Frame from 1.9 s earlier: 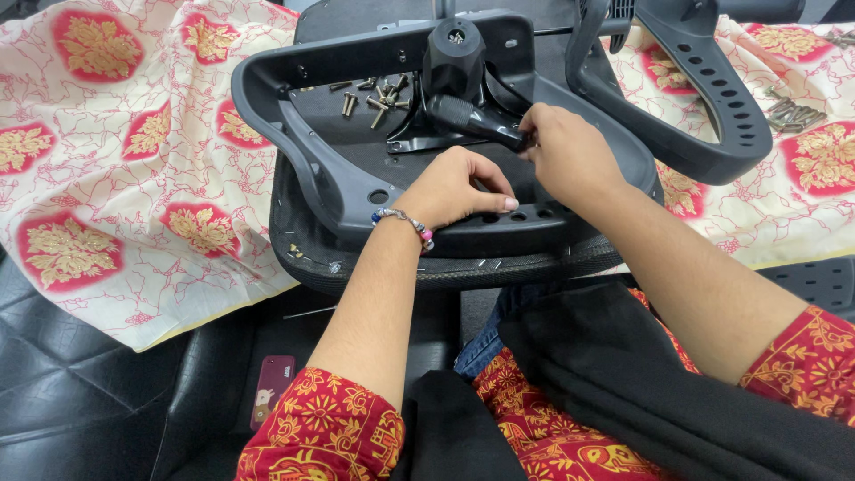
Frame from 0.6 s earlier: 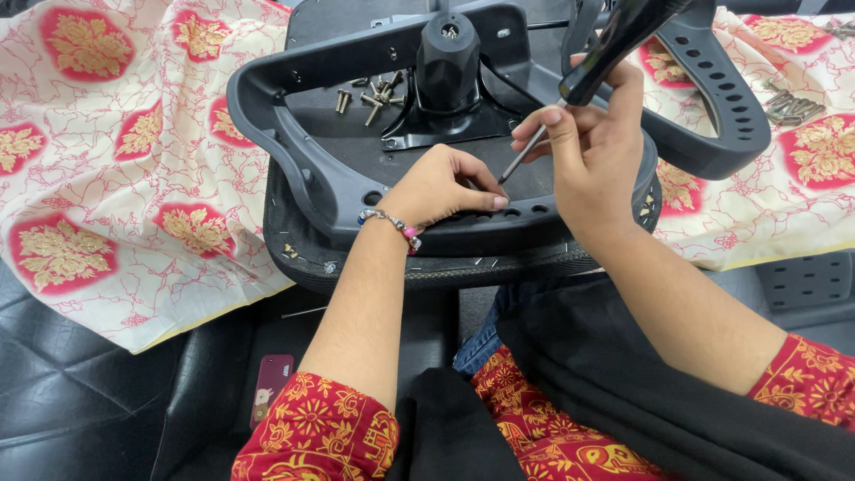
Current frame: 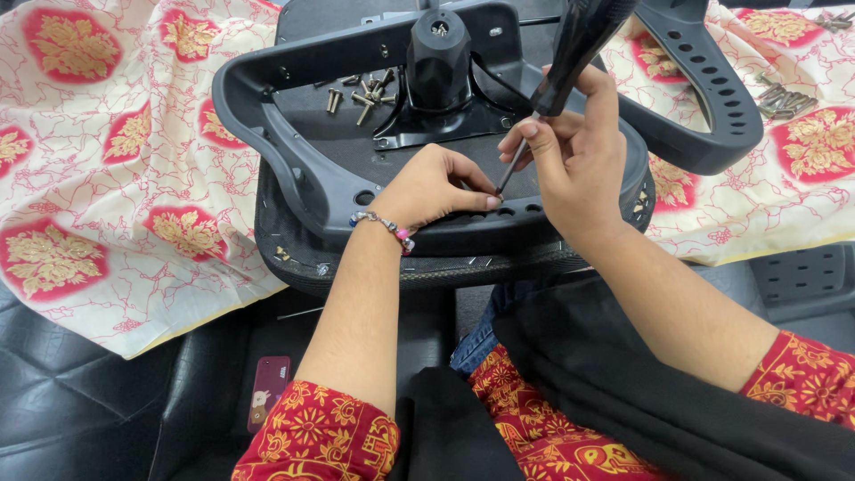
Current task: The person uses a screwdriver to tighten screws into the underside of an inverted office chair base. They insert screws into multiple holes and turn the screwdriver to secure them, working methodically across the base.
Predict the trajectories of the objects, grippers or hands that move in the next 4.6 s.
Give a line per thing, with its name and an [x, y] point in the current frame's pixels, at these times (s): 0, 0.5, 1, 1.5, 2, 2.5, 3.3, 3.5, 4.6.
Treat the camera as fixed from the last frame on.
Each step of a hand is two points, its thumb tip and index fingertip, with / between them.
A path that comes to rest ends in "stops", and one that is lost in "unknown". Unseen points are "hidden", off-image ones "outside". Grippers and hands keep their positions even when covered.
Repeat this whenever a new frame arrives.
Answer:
black-handled screwdriver: [561, 77] [548, 85] [545, 89] [530, 93] [515, 88] [503, 84] [502, 86] [512, 87] [557, 76]
right hand: [529, 114]/[556, 80] [520, 123]/[545, 88] [517, 126]/[536, 82] [504, 134]/[528, 92] [502, 132]/[508, 71] [499, 145]/[517, 70] [494, 149]/[493, 101] [496, 145]/[495, 98] [526, 117]/[541, 89]

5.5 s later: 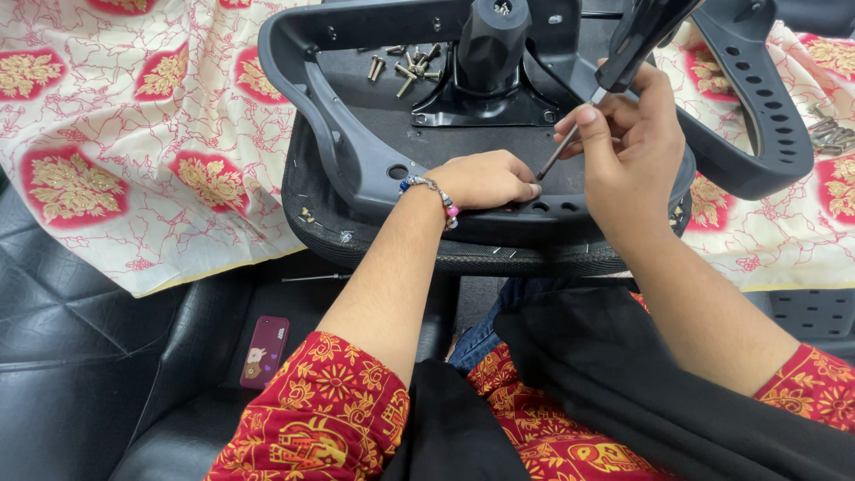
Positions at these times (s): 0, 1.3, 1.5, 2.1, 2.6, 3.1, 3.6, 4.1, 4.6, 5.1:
black-handled screwdriver: [623, 67] [610, 88] [607, 90] [626, 85] [662, 84] [665, 81] [580, 78] [479, 145] [460, 157] [460, 157]
left hand: [538, 194]/[520, 210] [534, 187]/[527, 196] [531, 188]/[527, 194] [535, 187]/[528, 190] [536, 185]/[531, 193] [534, 186]/[531, 195] [537, 185]/[529, 195] [535, 180]/[530, 188] [530, 179]/[527, 192] [528, 177]/[523, 187]
right hand: [585, 104]/[608, 79] [567, 123]/[597, 100] [564, 126]/[595, 104] [581, 115]/[612, 91] [613, 108]/[644, 87] [613, 105]/[644, 84] [570, 116]/[580, 77] [543, 170]/[529, 153] [539, 170]/[530, 155] [543, 187]/[549, 178]

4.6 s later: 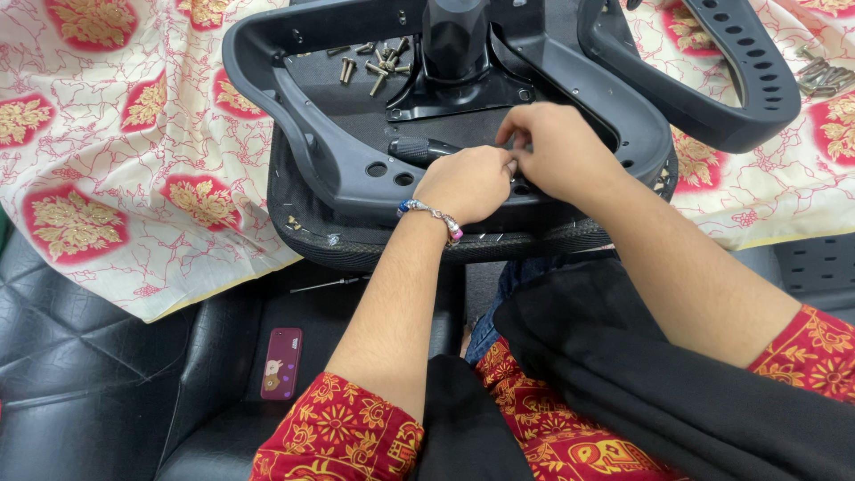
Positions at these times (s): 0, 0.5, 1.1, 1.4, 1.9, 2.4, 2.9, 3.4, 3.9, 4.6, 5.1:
black-handled screwdriver: [430, 151] [430, 151] [430, 151] [430, 151] [430, 151] [430, 151] [430, 151] [430, 151] [438, 157] [556, 65] [575, 60]
left hand: [506, 167]/[507, 180] [503, 165]/[502, 175] [500, 163]/[503, 170] [497, 167]/[500, 170] [501, 181]/[509, 145] [503, 175]/[508, 147] [499, 175]/[507, 150] [525, 179]/[517, 188] [556, 209]/[514, 186] [559, 213]/[503, 191] [556, 218]/[502, 192]
right hand: [514, 156]/[504, 142] [516, 174]/[522, 163] [510, 179]/[517, 168] [510, 179]/[516, 172] [513, 180]/[518, 170] [524, 179]/[526, 175] [521, 178]/[517, 177] [533, 168]/[530, 144] [530, 181]/[525, 167] [542, 84]/[547, 83] [538, 113]/[539, 104]

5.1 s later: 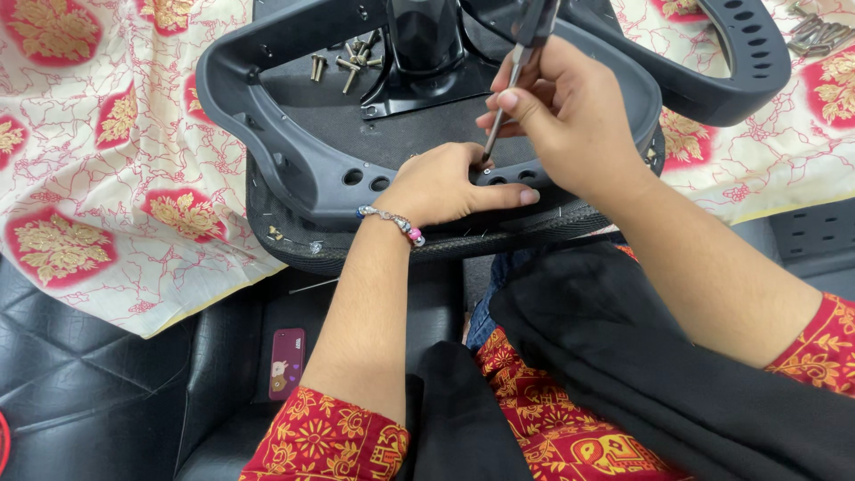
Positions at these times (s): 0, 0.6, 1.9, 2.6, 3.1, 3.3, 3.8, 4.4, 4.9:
black-handled screwdriver: [530, 37] [505, 60] [496, 49] [507, 54] [471, 86] [474, 77] [478, 41] [499, 20] [455, 68]
black plastic loop armrest: [333, 174] [332, 174] [327, 170] [330, 168] [335, 159] [336, 156] [334, 159] [332, 160] [337, 147]
left hand: [532, 204]/[479, 178] [534, 207]/[478, 176] [530, 203]/[487, 188] [529, 197]/[491, 177] [512, 206]/[481, 202] [511, 212]/[486, 202] [514, 201]/[484, 177] [518, 201]/[476, 188] [512, 195]/[487, 183]
right hand: [502, 95]/[503, 85] [495, 120]/[488, 111] [490, 147]/[488, 147] [482, 144]/[493, 132] [480, 151]/[499, 133] [480, 145]/[484, 120] [480, 142]/[497, 130] [476, 124]/[494, 115] [472, 139]/[503, 133]

